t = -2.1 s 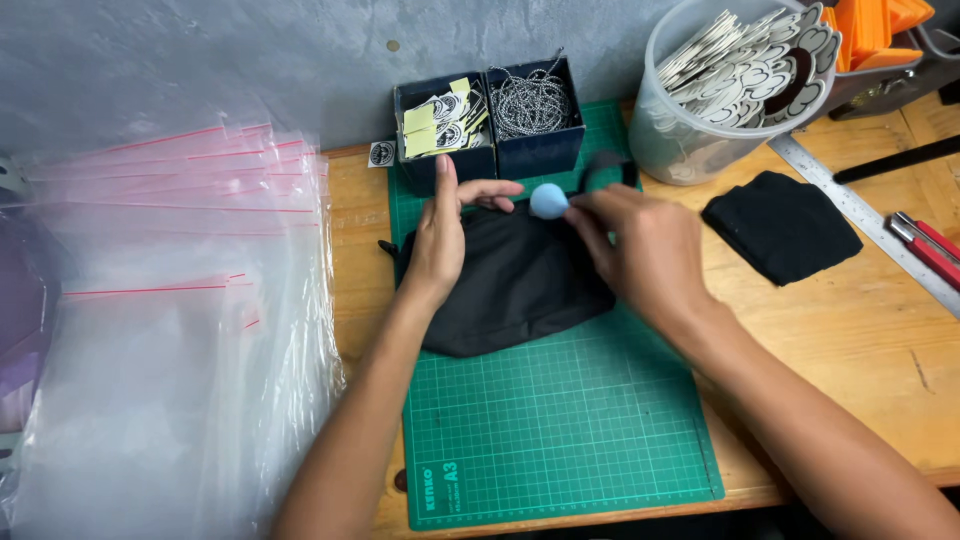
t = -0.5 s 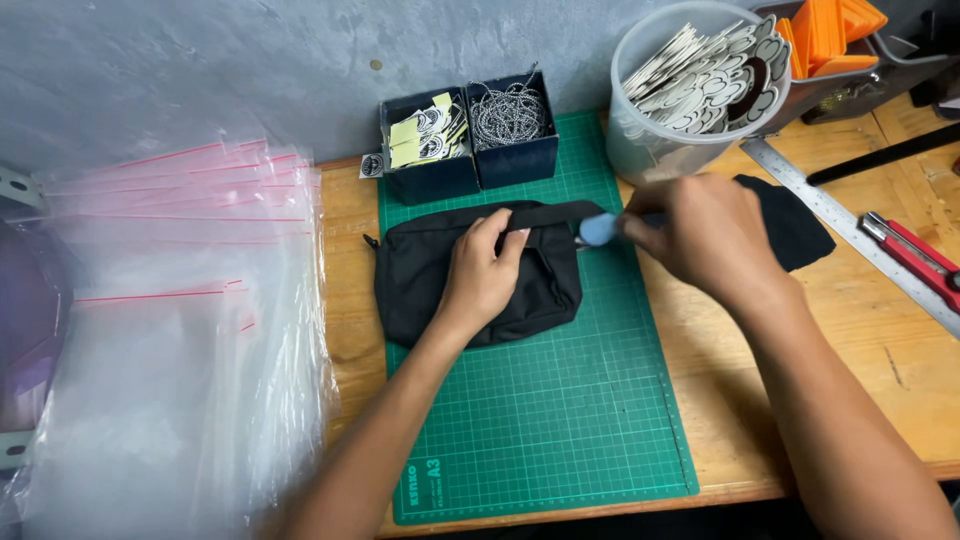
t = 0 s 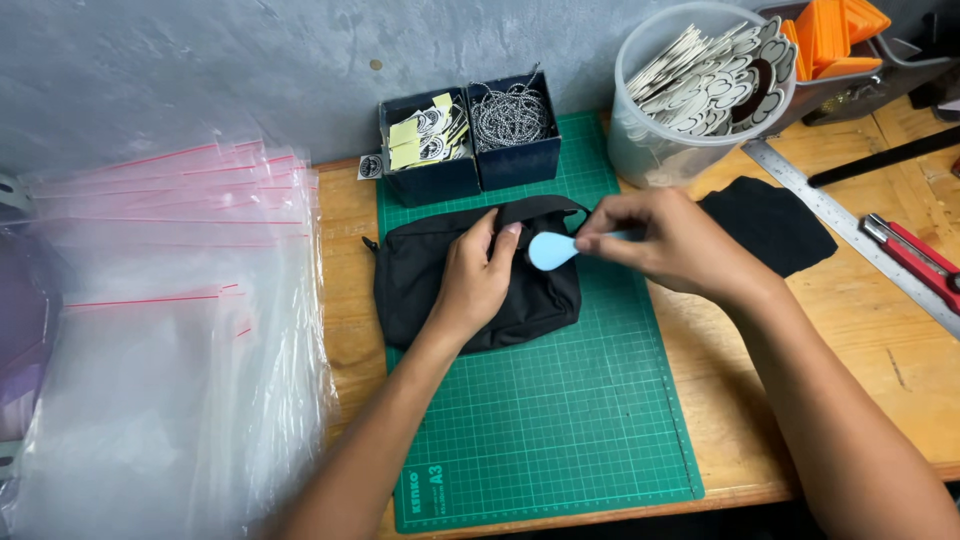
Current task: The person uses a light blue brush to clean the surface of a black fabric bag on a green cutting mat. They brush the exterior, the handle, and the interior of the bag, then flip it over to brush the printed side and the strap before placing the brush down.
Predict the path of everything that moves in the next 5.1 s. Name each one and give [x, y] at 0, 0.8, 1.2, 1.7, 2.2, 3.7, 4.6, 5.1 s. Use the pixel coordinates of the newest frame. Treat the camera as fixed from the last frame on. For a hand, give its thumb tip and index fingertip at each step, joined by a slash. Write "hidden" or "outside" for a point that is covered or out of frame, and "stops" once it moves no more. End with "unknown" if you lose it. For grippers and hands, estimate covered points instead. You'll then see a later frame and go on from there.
light blue brush: [571, 246] [566, 225] [568, 230] [577, 234] [575, 226] [557, 221] stops
left hand: [517, 226]/[527, 222] [509, 223]/[522, 234] [507, 223]/[524, 236] [508, 219]/[522, 230] [495, 217]/[516, 219] [546, 253]/[532, 234] stops
right hand: [579, 247]/[582, 246] [559, 251]/[564, 256] [566, 248]/[565, 255] [596, 234]/[589, 243] [588, 231]/[582, 230] [558, 250]/[555, 263] stops

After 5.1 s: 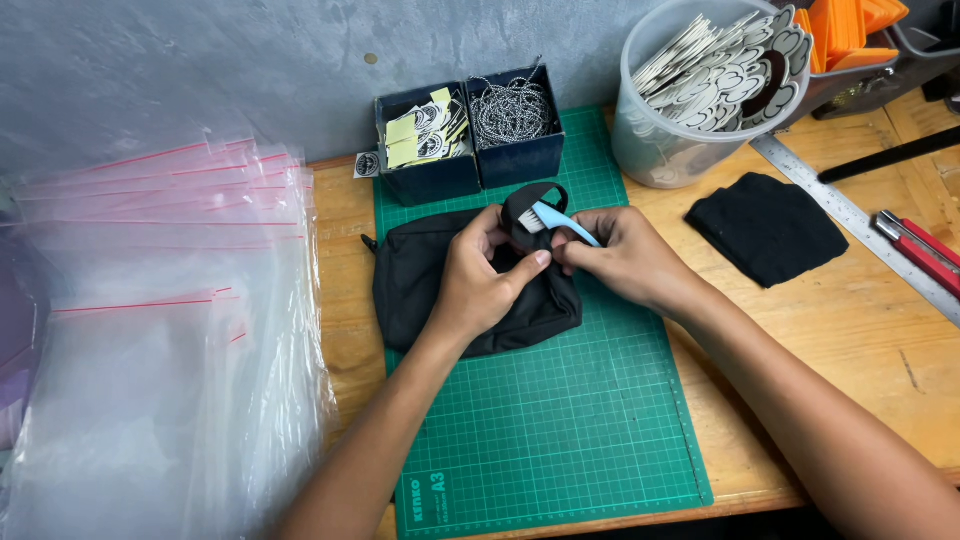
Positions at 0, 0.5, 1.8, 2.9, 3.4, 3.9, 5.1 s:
black fabric pouch with printed graphic: [477, 280] [477, 280] [477, 283] [482, 274] [489, 268] [502, 270] [501, 267]
light blue brush: [559, 220] [559, 219] [609, 225] [532, 339] [417, 343] [448, 245] [548, 235]
left hand: [550, 253]/[531, 236] [552, 254]/[531, 236] [539, 257]/[524, 250] [443, 296]/[459, 260] [396, 272]/[382, 261] [383, 274]/[397, 262] [450, 320]/[443, 325]
right hand: [562, 251]/[559, 261] [562, 251]/[560, 262] [613, 212]/[668, 239] [541, 326]/[549, 329] [414, 347]/[426, 343] [452, 242]/[457, 247] [554, 234]/[555, 228]

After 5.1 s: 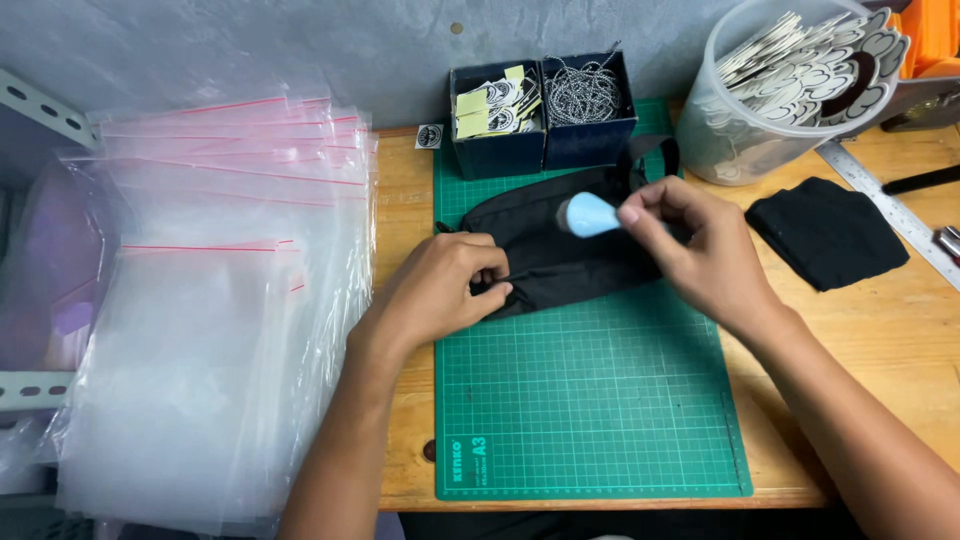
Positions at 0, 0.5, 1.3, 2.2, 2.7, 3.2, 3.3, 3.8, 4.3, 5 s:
light blue brush: [612, 216] [524, 303] [535, 305] [554, 275] [524, 281] [621, 260] [575, 278] [561, 276] [538, 301] [548, 298]
left hand: [508, 290]/[500, 294] [499, 263]/[493, 282] [494, 270]/[504, 264] [494, 271]/[503, 267] [491, 274]/[501, 268] [498, 272]/[505, 280] [499, 271]/[501, 284] [511, 276]/[500, 288] [502, 275]/[503, 286] [493, 272]/[499, 263]
right hand: [620, 215]/[620, 210] [534, 303]/[540, 301] [541, 304]/[545, 302] [565, 278]/[569, 277] [541, 288]/[547, 296] [617, 252]/[639, 259] [578, 278]/[587, 273] [568, 280]/[571, 274] [549, 302]/[546, 299] [564, 302]/[560, 302]

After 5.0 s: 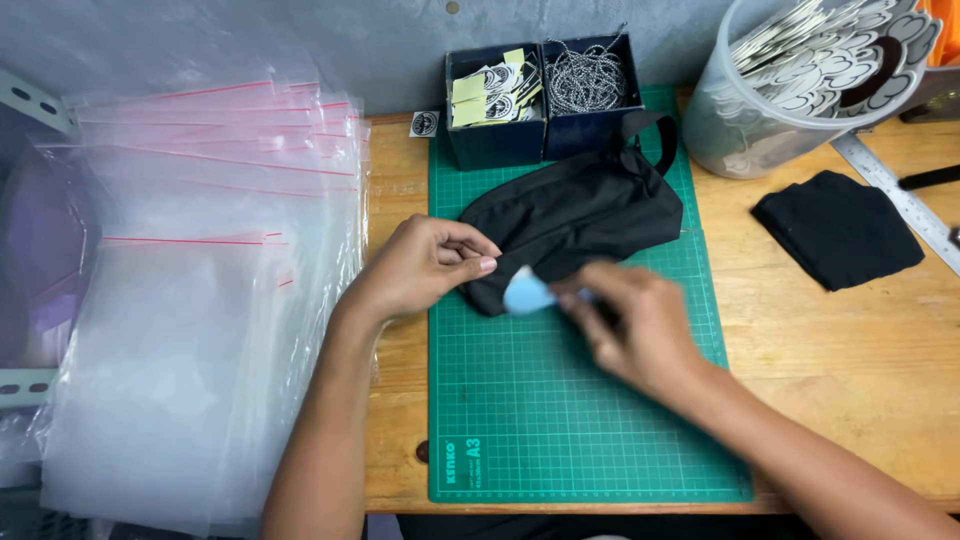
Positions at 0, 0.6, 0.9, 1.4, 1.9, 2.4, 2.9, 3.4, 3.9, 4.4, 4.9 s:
black fabric pouch with printed graphic: [570, 224] [572, 225] [570, 226] [551, 229] [521, 230] [524, 240] [517, 230] [510, 179] [565, 271] [594, 284] [605, 292]
light blue brush: [547, 295] [530, 288] [529, 293] [590, 261] [728, 183] [650, 215] [664, 192] [709, 203] [669, 179] [605, 209] [578, 238]
left hand: [490, 267]/[497, 258] [492, 272]/[503, 266] [491, 271]/[501, 265] [471, 269]/[476, 272] [440, 264]/[440, 255] [616, 263]/[594, 271] [545, 229]/[539, 253] [402, 203]/[438, 197] [449, 180]/[455, 232] [480, 279]/[464, 314] [503, 242]/[472, 247]
right hand: [564, 301]/[560, 300] [549, 290]/[549, 298] [546, 300]/[541, 306] [603, 261]/[603, 257] [745, 187]/[743, 181] [670, 217]/[663, 212] [680, 196]/[676, 182] [745, 198]/[712, 208] [691, 193]/[685, 170] [629, 223]/[619, 208] [596, 238]/[589, 227]

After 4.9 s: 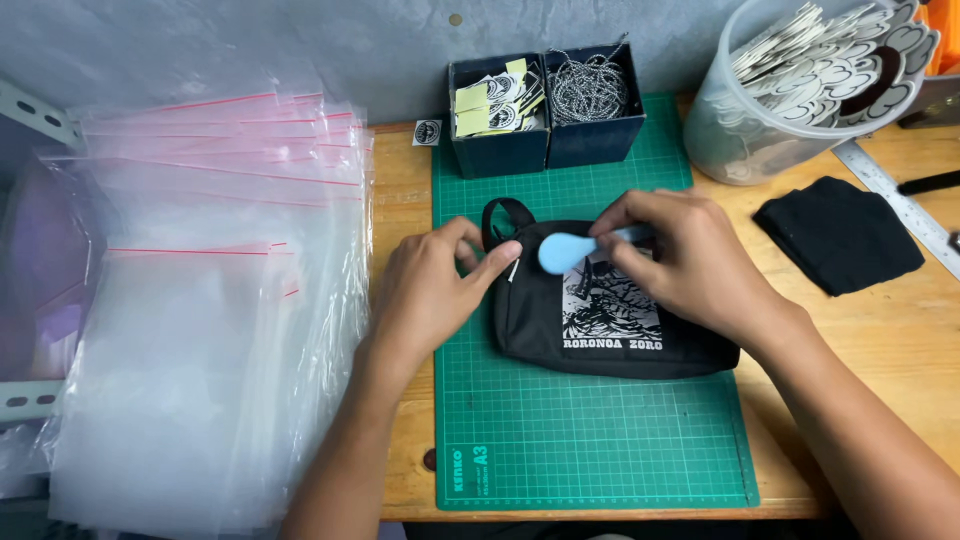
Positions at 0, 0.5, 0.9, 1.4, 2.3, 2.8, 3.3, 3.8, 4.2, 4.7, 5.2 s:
black fabric pouch with printed graphic: [612, 300] [613, 290] [608, 288] [615, 291] [615, 294] [593, 285] [593, 281] [589, 277] [591, 276] [596, 278] [598, 280]
light blue brush: [585, 246] [590, 184] [575, 207] [525, 213] [527, 208] [520, 230] [551, 237] [550, 233] [544, 193] [537, 186] [514, 220]
left hand: [511, 251]/[480, 255] [488, 261]/[497, 276] [471, 265]/[453, 314] [476, 222]/[470, 252] [461, 228]/[458, 253] [462, 236]/[466, 224] [423, 212]/[403, 239] [463, 224]/[459, 269] [479, 274]/[461, 254] [490, 239]/[490, 230] [482, 228]/[481, 225]
right hand: [603, 246]/[597, 235] [606, 192]/[600, 193] [594, 198]/[593, 204] [534, 209]/[534, 207] [539, 207]/[539, 204] [532, 220]/[532, 225] [570, 228]/[560, 234] [565, 222]/[561, 225] [564, 191]/[564, 185] [549, 212]/[549, 201] [526, 234]/[517, 212]

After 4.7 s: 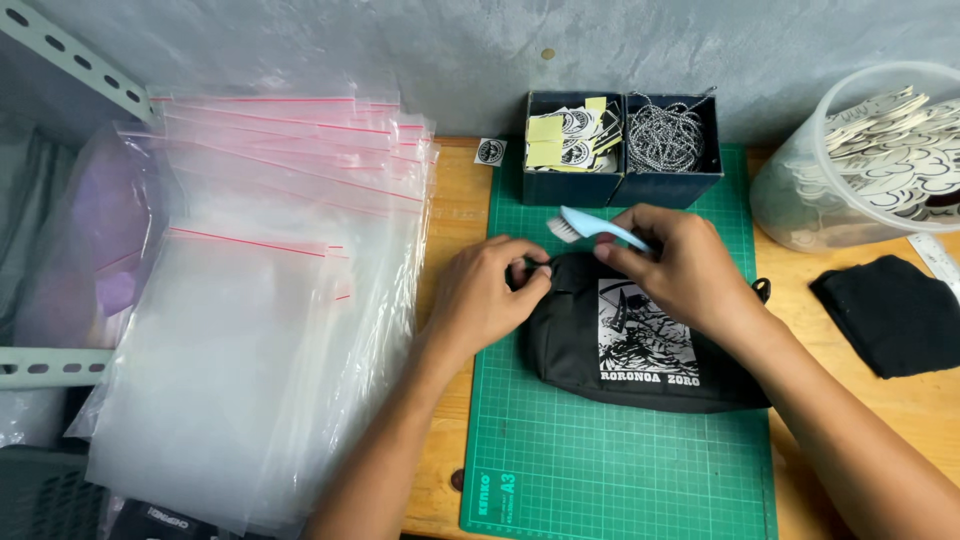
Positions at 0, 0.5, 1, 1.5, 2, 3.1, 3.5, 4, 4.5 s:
light blue brush: [598, 226] [572, 257] [603, 307] [655, 233] [638, 239] [600, 265] [611, 249] [657, 244] [655, 243]
left hand: [546, 275]/[546, 264] [541, 264]/[539, 259] [576, 289]/[567, 247] [573, 290]/[565, 249] [578, 298]/[572, 243] [560, 295]/[572, 234] [560, 290]/[569, 224] [565, 274]/[556, 237] [554, 282]/[563, 262]
right hand: [607, 254]/[608, 242] [581, 273]/[576, 250] [605, 292]/[611, 274] [665, 227]/[675, 233] [645, 230]/[651, 233] [608, 261]/[610, 263] [621, 244]/[622, 249] [672, 236]/[681, 237] [664, 235]/[679, 238]

